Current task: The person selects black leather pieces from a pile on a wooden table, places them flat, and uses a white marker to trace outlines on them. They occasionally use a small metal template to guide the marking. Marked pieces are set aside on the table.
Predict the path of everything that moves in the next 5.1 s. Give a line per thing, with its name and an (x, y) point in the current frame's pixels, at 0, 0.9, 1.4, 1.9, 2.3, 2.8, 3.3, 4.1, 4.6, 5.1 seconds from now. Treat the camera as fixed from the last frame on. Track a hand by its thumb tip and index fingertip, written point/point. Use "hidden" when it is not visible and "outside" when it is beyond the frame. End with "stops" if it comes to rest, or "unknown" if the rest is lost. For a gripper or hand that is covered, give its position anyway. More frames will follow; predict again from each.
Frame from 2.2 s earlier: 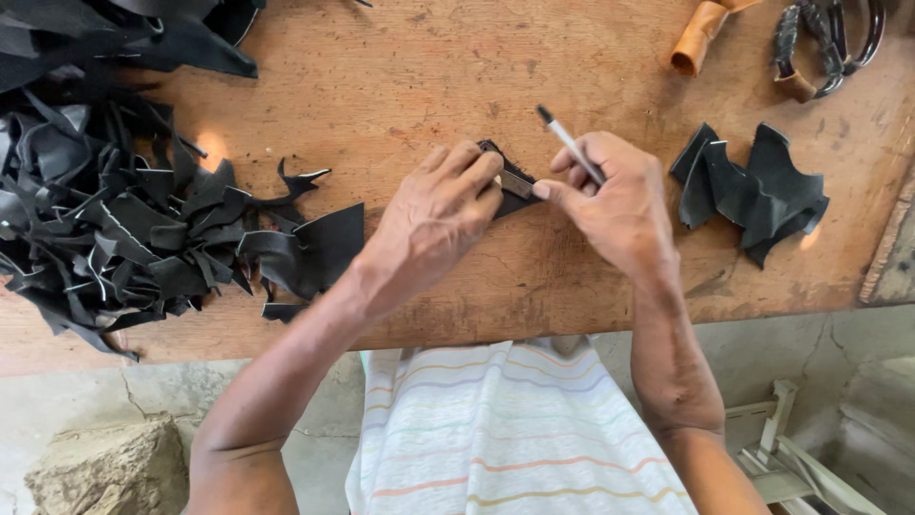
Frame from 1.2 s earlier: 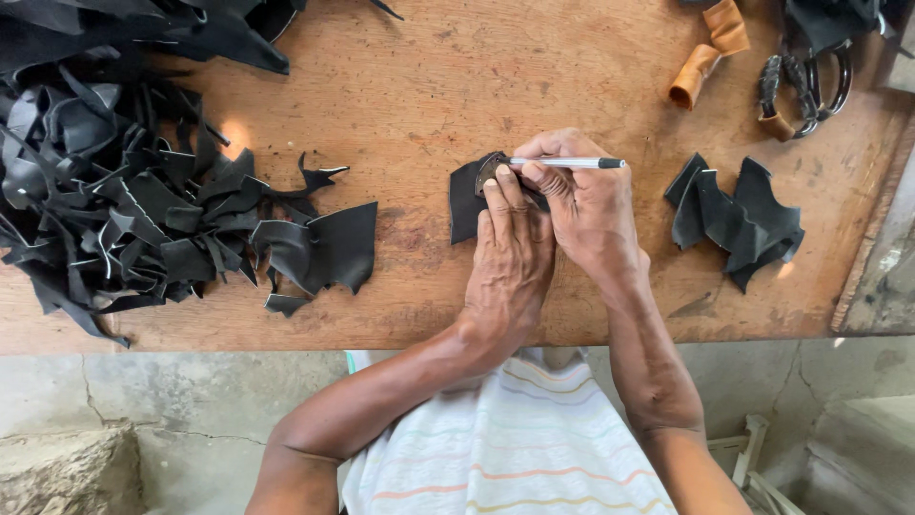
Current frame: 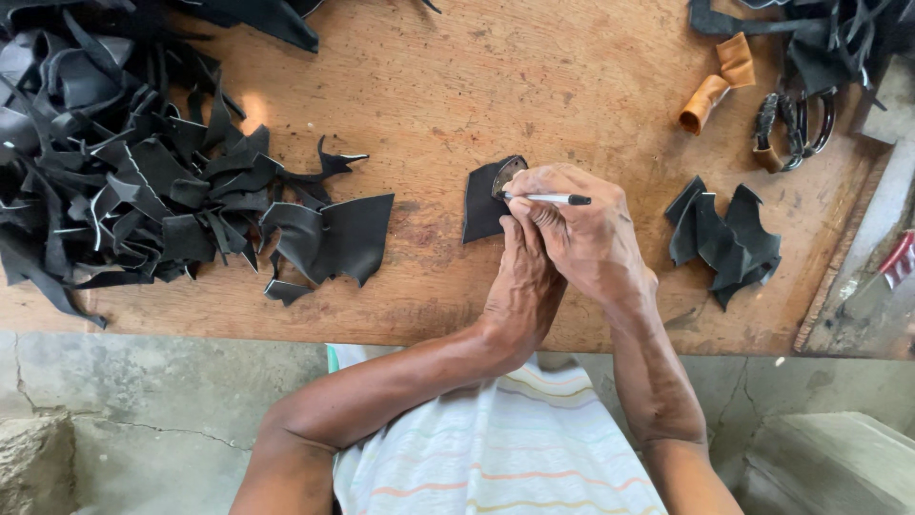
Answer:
white marker pen with black cap: (548, 199) (570, 177) (549, 185) (579, 162) (584, 160) (558, 179) (551, 186) (573, 166) stops
left hand: (544, 279)/(548, 221) (550, 267)/(550, 215) (554, 286)/(562, 236) (554, 256)/(553, 195) (553, 260)/(552, 201) (550, 281)/(553, 222) (551, 276)/(558, 211) (507, 261)/(519, 209) (501, 265)/(515, 213) (499, 263)/(515, 212)
right hand: (519, 197)/(517, 184) (524, 187)/(525, 177) (509, 196)/(515, 182) (535, 157)/(535, 162) (539, 153)/(543, 152) (521, 182)/(524, 172) (516, 191)/(517, 180) (537, 161)/(532, 155) stops

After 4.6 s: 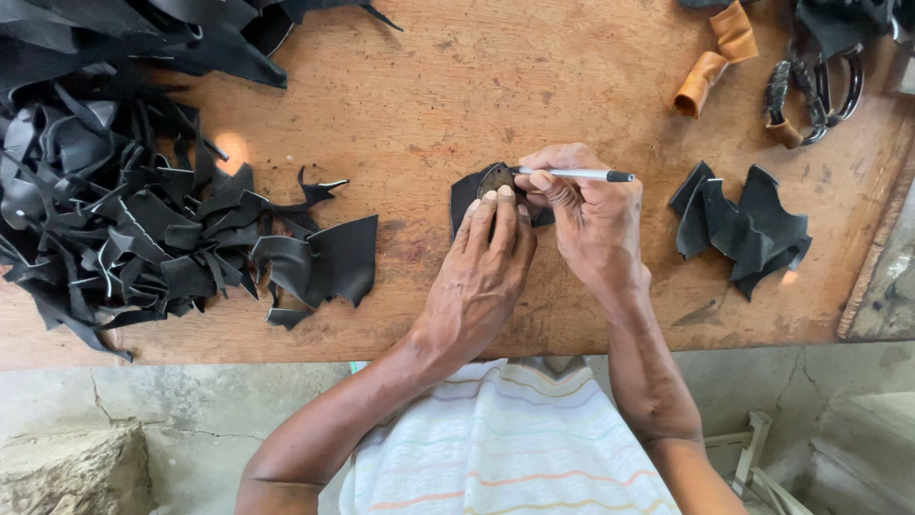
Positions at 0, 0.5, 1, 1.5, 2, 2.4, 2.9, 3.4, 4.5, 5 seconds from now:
white marker pen with black cap: (573, 173) (568, 171) (573, 180) (581, 208) (601, 215) (578, 198) (566, 168) (567, 163) (591, 221) (591, 220)
left hand: (507, 267)/(517, 214) (504, 266)/(516, 214) (501, 268)/(517, 213) (502, 266)/(516, 212) (498, 265)/(516, 210) (502, 264)/(515, 211) (502, 263)/(516, 210) (500, 263)/(517, 211) (493, 227)/(516, 207) (493, 185)/(513, 192)
right hand: (531, 170)/(527, 161) (527, 169)/(522, 158) (533, 179)/(531, 171) (541, 203)/(538, 191) (562, 211)/(560, 200) (538, 196)/(539, 186) (525, 170)/(529, 162) (525, 168)/(525, 160) (554, 213)/(555, 205) (549, 218)/(554, 207)

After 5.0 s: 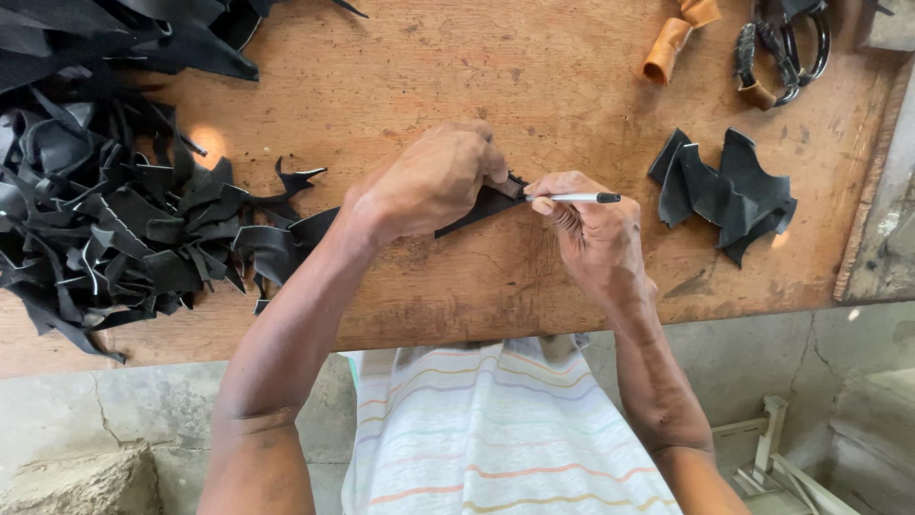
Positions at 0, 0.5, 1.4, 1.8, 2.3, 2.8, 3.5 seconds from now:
white marker pen with black cap: (573, 197) (553, 199) (534, 192) (551, 191) (563, 201) (547, 144) (550, 138)
small metal template: (495, 176) hidden hidden hidden (493, 173) (485, 171) (487, 147)
left hand: (476, 172)/(497, 178) (474, 166)/(501, 171) (487, 175)/(490, 175) (473, 172)/(502, 173) (479, 166)/(502, 170) (453, 224)/(426, 154) (459, 232)/(428, 160)
right hand: (532, 198)/(536, 188) (517, 193)/(515, 181) (495, 192)/(490, 179) (511, 190)/(509, 175) (529, 199)/(533, 190) (517, 192)/(538, 162) (507, 166)/(535, 160)

